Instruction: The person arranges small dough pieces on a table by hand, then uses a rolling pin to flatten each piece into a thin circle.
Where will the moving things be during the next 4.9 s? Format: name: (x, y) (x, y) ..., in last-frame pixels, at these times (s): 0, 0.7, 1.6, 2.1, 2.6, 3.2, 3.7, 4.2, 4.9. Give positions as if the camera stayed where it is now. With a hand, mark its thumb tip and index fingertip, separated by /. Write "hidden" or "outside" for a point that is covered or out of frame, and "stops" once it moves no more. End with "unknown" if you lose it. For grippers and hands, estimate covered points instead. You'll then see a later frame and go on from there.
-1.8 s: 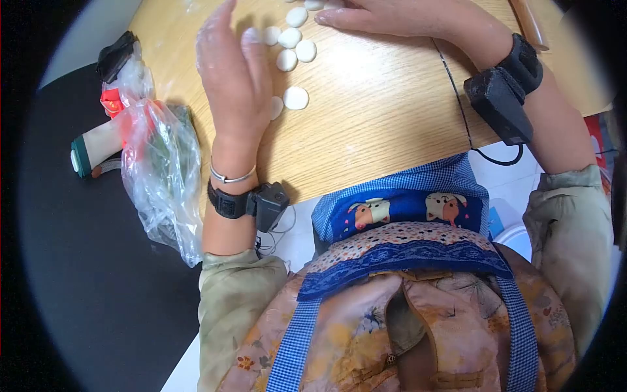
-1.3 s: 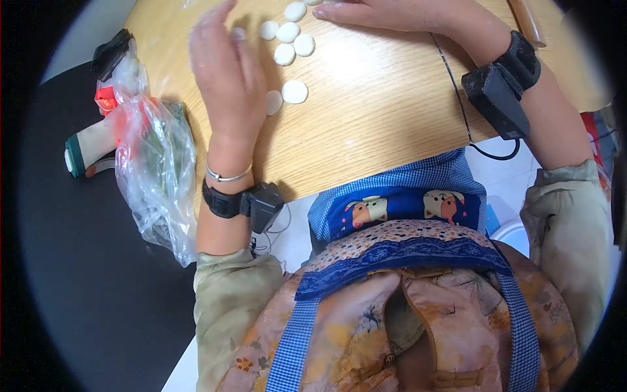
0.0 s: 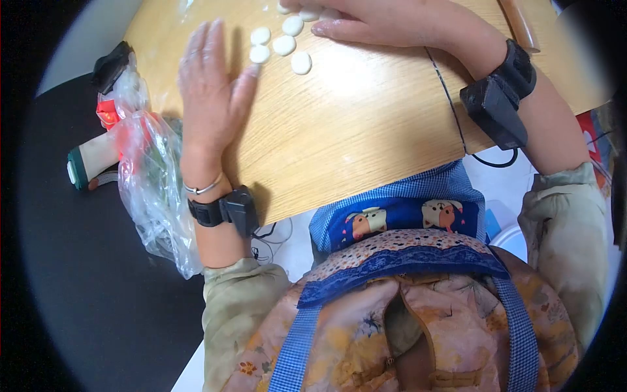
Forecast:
small white dough piece: (260, 54) (271, 95) (272, 93) hidden hidden hidden hidden (201, 87) (201, 87)
small white dough piece: (301, 63) (301, 63) (301, 63) (301, 63) (301, 63) (301, 63) (301, 63) (304, 64) (294, 87)
small white dough piece: (284, 45) (284, 45) (284, 45) (284, 45) (279, 52) (283, 92) hidden hidden (219, 94)
left hand: (251, 63)/(222, 23) (265, 77)/(259, 52) (251, 37)/(228, 6) (261, 40)/(234, 11) (281, 62)/(286, 41) (268, 43)/(265, 3) (274, 42)/(264, 1) (293, 57)/(289, 40) (311, 55)/(298, 6)
right hand: (316, 24)/(293, 2) (314, 26)/(290, 2) (312, 24)/(296, 5) (314, 13)/outside outside (318, 3)/outside (315, 3)/outside outside (316, 5)/outside

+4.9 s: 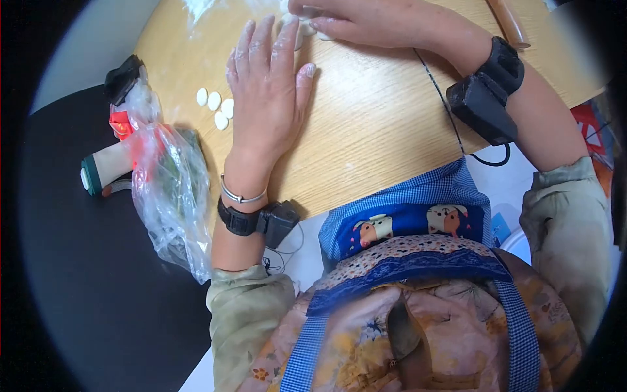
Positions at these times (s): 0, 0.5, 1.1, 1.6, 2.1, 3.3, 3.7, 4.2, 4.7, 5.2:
small white dough piece: (299, 100) (295, 114) hidden hidden hidden hidden hidden hidden hidden hidden
small white dough piece: (293, 40) (293, 40) (293, 40) (293, 40) (293, 40) (294, 50) (271, 98) (271, 98) hidden hidden
small white dough piece: (326, 33) (326, 33) (326, 33) (326, 33) (326, 33) (326, 33) (326, 33) (326, 33) (326, 33) (309, 46)
small white dough piece: (288, 21) (288, 21) (288, 21) (288, 21) (288, 21) (288, 21) (288, 21) (288, 21) (288, 21) (282, 41)
small white dough piece: hidden hidden (305, 11) (305, 11) (305, 11) (305, 11) (305, 11) (305, 11) (305, 11) (302, 30)
left hand: (313, 69)/(298, 22) (289, 56)/(263, 21) (243, 62)/(222, 34) (276, 80)/(275, 63) (277, 51)/(254, 19) (291, 66)/(290, 40) (242, 69)/(241, 48) (255, 50)/(241, 22) (277, 72)/(262, 30) (233, 65)/(236, 35)
right hand: (315, 20)/(309, 15) (304, 10)/(293, 1) (313, 9)/(297, 1) (314, 9)/(300, 1) (310, 11)/(296, 1) (311, 2)/outside (313, 8)/(298, 0) (311, 8)/(296, 1) outside (314, 33)/(271, 29)

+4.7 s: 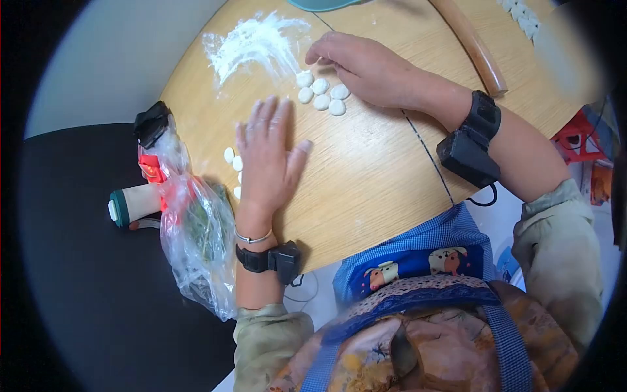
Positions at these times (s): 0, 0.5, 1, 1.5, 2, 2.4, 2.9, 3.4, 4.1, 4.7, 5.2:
small white dough piece: (321, 102) (321, 102) (294, 147) (290, 156) (287, 164) hidden hidden hidden hidden hidden hidden
small white dough piece: (337, 107) (323, 119) (313, 136) (313, 136) (313, 136) (313, 136) (313, 135) (306, 152) (298, 172) hidden hidden
small white dough piece: (306, 94) (301, 115) (317, 105) (317, 105) (317, 105) (317, 105) (317, 105) (317, 105) (317, 105) (315, 113) (314, 116)
small white dough piece: (319, 86) (317, 106) (324, 120) (324, 120) (324, 120) (324, 120) (324, 120) (324, 120) (324, 120) (321, 128) (302, 167)
small white dough piece: hidden hidden (337, 100) hidden hidden hidden hidden hidden hidden (336, 115) (336, 115)
left hand: (297, 141)/(283, 103) (261, 134)/(263, 107) (294, 152)/(290, 138) (283, 130)/(278, 104) (272, 124)/(255, 102) (279, 124)/(257, 100) (327, 146)/(312, 127) (313, 138)/(297, 105) (294, 129)/(276, 102) (316, 145)/(311, 122) (279, 131)/(280, 126)
right hand: (333, 62)/(310, 57) (327, 110)/(292, 106) (321, 85)/(303, 78) (320, 87)/(308, 81) (320, 89)/(307, 84) (321, 90)/(308, 84) (319, 91)/(308, 85) (319, 91)/(308, 86) (323, 94)/(311, 90) (328, 97)/(312, 101) (325, 99)/(309, 102)

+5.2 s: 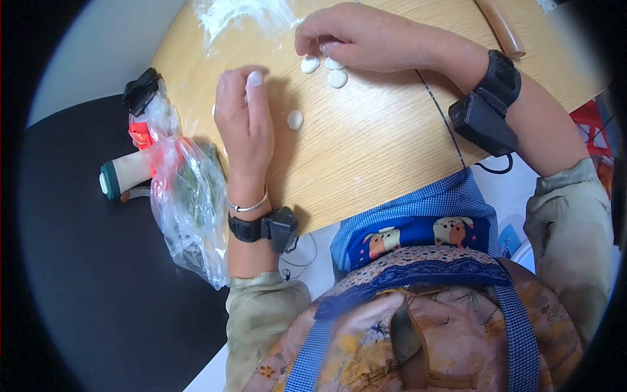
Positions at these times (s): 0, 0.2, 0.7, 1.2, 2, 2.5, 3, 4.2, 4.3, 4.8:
small white dough piece: (337, 78) (337, 78) (337, 78) (337, 78) (337, 78) (337, 78) hidden (302, 121) (300, 121) hidden
left hand: (269, 81)/(271, 76) (283, 75)/(273, 49) (298, 71)/(282, 42) (282, 92)/(251, 58) (297, 107)/(285, 102) (290, 77)/(278, 49) (247, 73)/(228, 54) (288, 74)/(275, 47) (286, 75)/(274, 46) (306, 92)/(284, 48)
right hand: (321, 44)/(303, 49) (316, 48)/(305, 49) (315, 49)/(308, 52) (319, 31)/(303, 36) (314, 38)/(300, 41) (314, 52)/(305, 50) (316, 45)/(306, 43) (322, 46)/(319, 50) (323, 49)/(320, 53) (324, 41)/(319, 47)

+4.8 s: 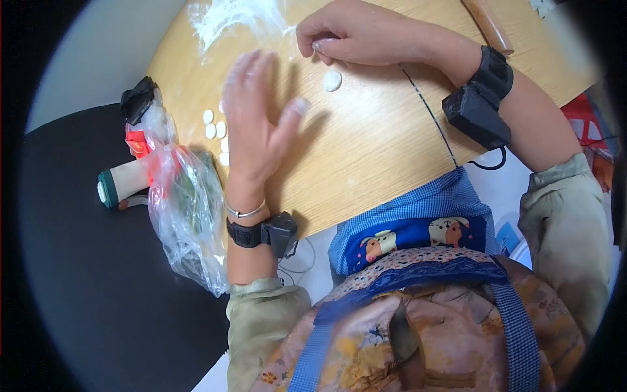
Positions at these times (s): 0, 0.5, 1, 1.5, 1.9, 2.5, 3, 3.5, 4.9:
wooden rolling pin: (487, 24) (487, 24) (487, 24) (487, 24) (487, 24) (487, 24) (487, 24) (487, 24) outside
small white dough piece: (332, 80) (332, 80) (331, 122) (268, 114) stops
left hand: (299, 99)/(277, 56) (277, 85)/(263, 57) (319, 69)/(296, 37) (306, 64)/(293, 38) (312, 61)/(302, 38) (290, 54)/(294, 38) (310, 63)/(294, 41) (221, 94)/(215, 88) (203, 96)/(205, 93)
right hand: (315, 49)/(311, 54) (308, 67)/(302, 76) (307, 45)/(305, 54) (311, 33)/(307, 40) (312, 39)/(306, 43) (314, 13)/(311, 20) (312, 24)/(309, 30) (313, 37)/(311, 38) (384, 9)/outside

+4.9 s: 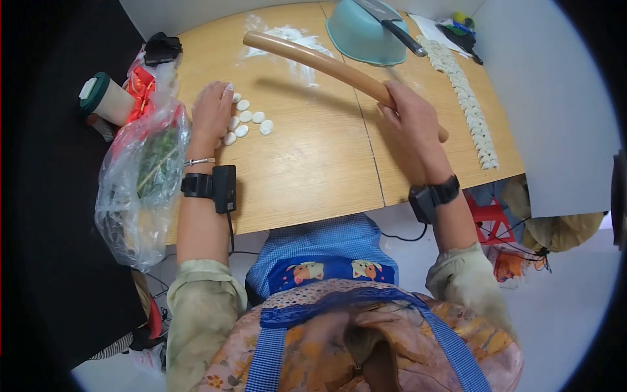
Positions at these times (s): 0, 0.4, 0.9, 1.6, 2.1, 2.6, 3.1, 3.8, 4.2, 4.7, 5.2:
wooden rolling pin: (351, 75) (347, 70) (344, 81) (346, 83) (348, 84) (349, 83) (349, 83) (346, 85) (336, 110) (327, 137) (343, 157)
small white dough piece: (266, 126) (266, 126) (266, 126) (266, 126) (309, 93) stops
left hand: (231, 86)/(226, 86) (221, 81)/(229, 84) (221, 75)/(236, 78) (271, 146)/(253, 96) (302, 93)/(286, 69) (266, 93)/(265, 84) (274, 113)/(271, 102) (283, 125)/(281, 116) (222, 84)/(228, 81) (284, 126)/(289, 116) (318, 149)/(319, 144)
right hand: (382, 103)/(386, 84) (373, 96)/(380, 86) (367, 98)/(375, 89) (367, 98)/(374, 91) (370, 97)/(375, 91) (371, 98)/(377, 92) (371, 98)/(377, 92) (371, 100)/(378, 94) (373, 111)/(373, 104) (331, 144)/(335, 129) (331, 165)/(342, 149)

